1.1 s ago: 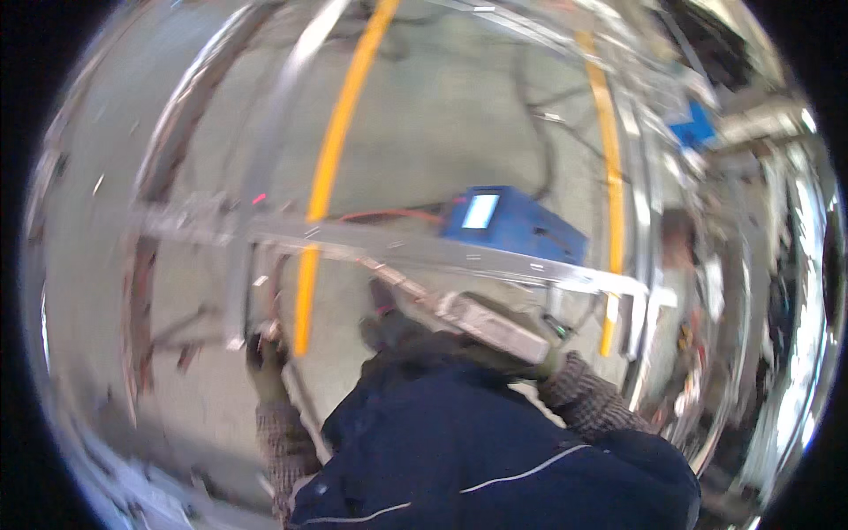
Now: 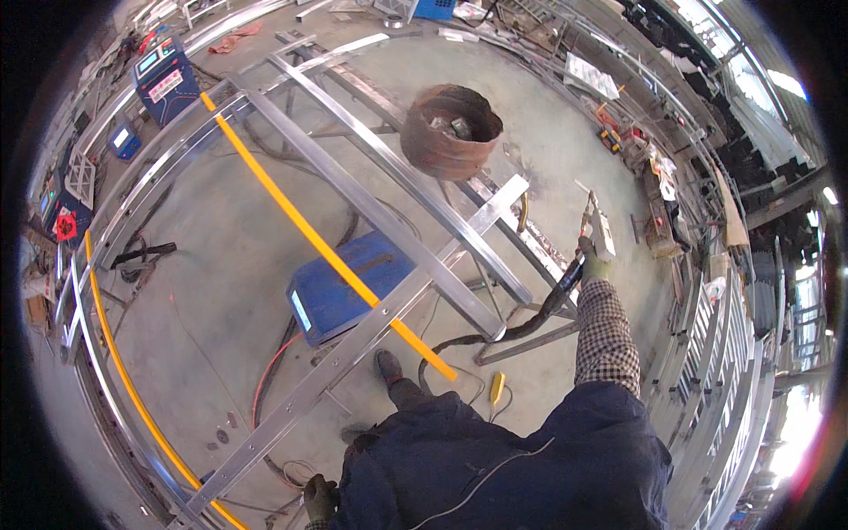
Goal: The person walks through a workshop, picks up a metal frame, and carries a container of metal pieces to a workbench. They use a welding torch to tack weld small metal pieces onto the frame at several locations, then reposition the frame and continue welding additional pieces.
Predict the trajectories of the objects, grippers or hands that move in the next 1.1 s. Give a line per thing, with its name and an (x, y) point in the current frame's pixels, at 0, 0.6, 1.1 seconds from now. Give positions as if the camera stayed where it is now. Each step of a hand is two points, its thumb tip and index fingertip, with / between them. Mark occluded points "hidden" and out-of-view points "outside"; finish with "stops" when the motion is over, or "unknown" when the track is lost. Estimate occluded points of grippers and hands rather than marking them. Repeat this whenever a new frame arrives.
handheld welding torch with black cable: (599, 232) (570, 234) (570, 229)
left hand: (316, 475)/(322, 477) (313, 469)/(317, 471) (288, 479)/(288, 476)
right hand: (580, 237)/(583, 241) (561, 249)/(571, 245) (509, 251)/(516, 232)

